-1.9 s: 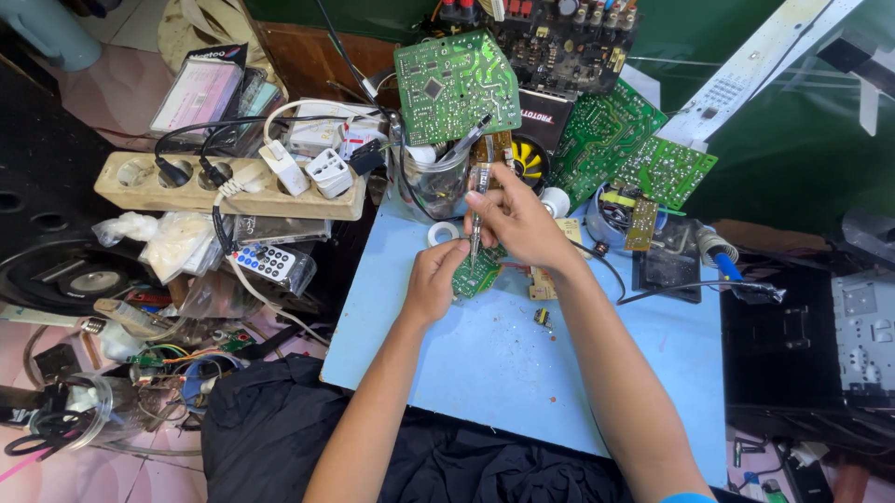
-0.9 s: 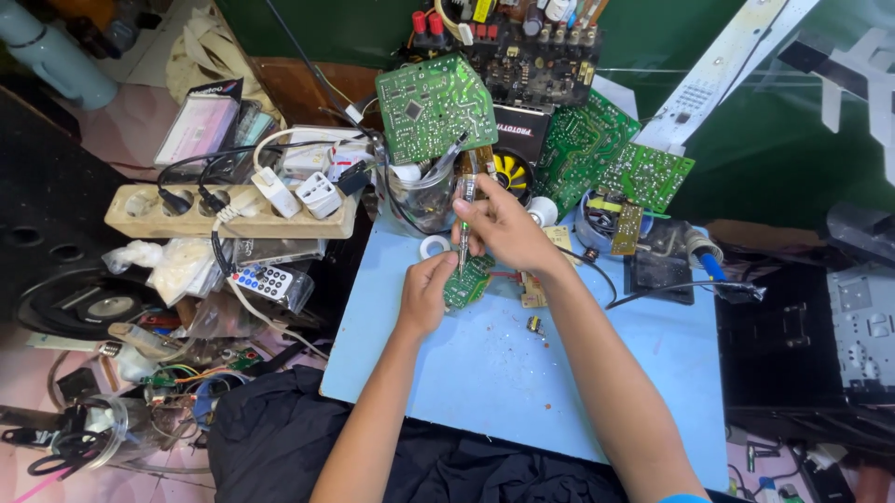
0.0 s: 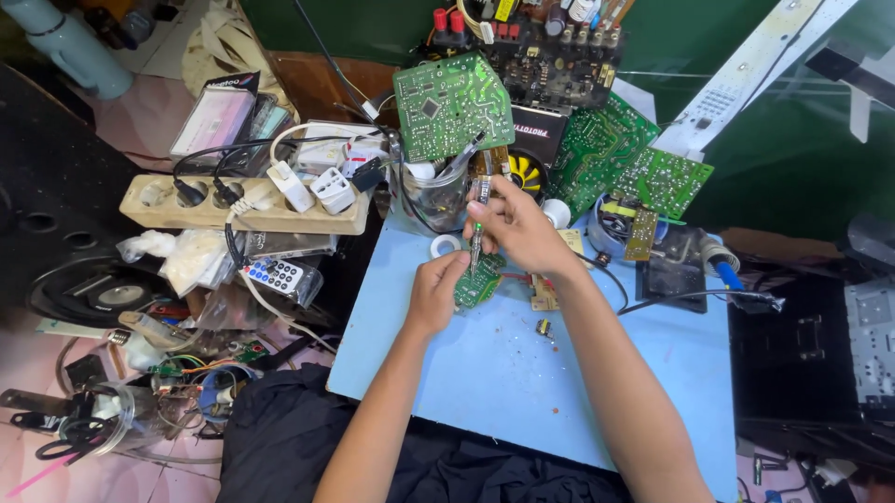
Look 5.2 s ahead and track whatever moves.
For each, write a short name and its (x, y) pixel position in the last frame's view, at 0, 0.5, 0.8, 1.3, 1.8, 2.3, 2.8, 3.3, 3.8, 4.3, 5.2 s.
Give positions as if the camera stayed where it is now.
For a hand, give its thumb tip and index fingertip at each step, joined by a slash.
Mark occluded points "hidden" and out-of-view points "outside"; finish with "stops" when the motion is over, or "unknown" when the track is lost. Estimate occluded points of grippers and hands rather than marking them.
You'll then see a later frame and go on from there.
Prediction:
left hand: (465, 254)/(457, 289) (466, 252)/(458, 288) (466, 252)/(459, 290) (469, 255)/(460, 291) (444, 247)/(489, 268) (447, 249)/(496, 268) (446, 249)/(493, 269) (445, 251)/(484, 269) stops

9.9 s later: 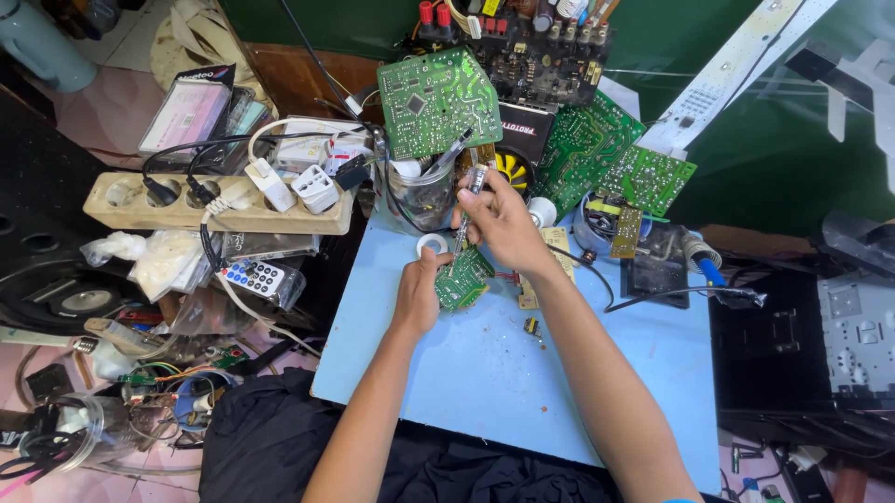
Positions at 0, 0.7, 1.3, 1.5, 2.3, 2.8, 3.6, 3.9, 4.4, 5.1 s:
clear tester screwdriver: (466, 217) (493, 198) (486, 200) (489, 197) (486, 197) (484, 199) (478, 208) (476, 208) (477, 207) (463, 215)
right hand: (463, 192)/(459, 184) (493, 172)/(489, 163) (488, 179)/(477, 153) (489, 175)/(480, 151) (488, 178)/(480, 152) (485, 178)/(479, 148) (478, 184)/(472, 176) (474, 188)/(468, 179) (476, 184)/(470, 178) (462, 196)/(455, 184)

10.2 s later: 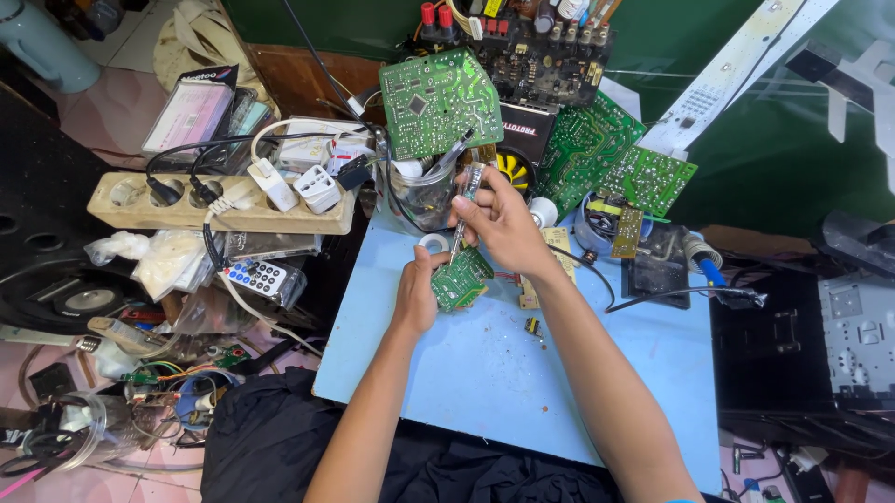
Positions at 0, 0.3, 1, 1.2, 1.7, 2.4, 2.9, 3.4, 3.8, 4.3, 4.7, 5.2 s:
right hand: (459, 199)/(456, 180) (456, 201)/(459, 177) (456, 200)/(457, 179) (456, 200)/(457, 179) (454, 204)/(452, 183) (451, 207)/(451, 185) (452, 208)/(450, 186) (450, 208)/(448, 184) (448, 217)/(448, 181) (437, 239)/(434, 181) (441, 236)/(438, 188) (444, 233)/(446, 190)

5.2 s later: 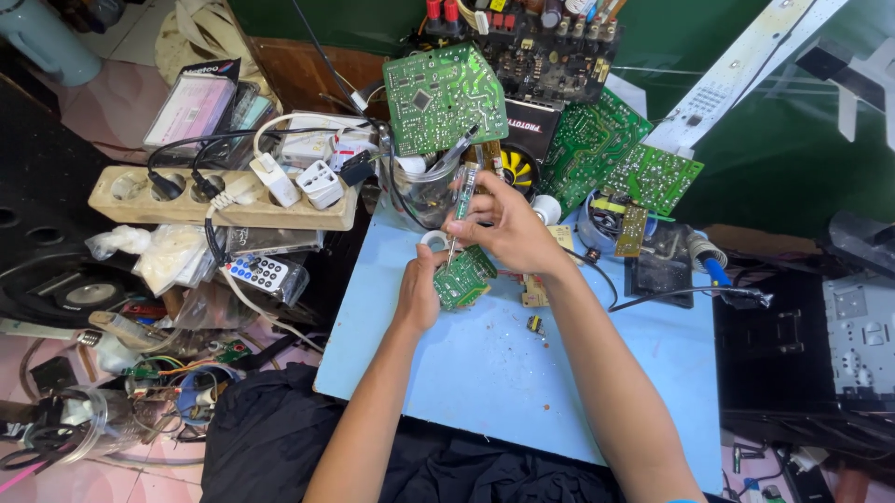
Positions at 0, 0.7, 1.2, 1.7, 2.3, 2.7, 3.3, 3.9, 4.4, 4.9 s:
right hand: (447, 230)/(450, 186) (442, 230)/(452, 192) (451, 229)/(453, 183) (451, 229)/(453, 181) (459, 236)/(459, 192) (459, 232)/(459, 194) (459, 244)/(461, 187) (454, 243)/(465, 192) stops

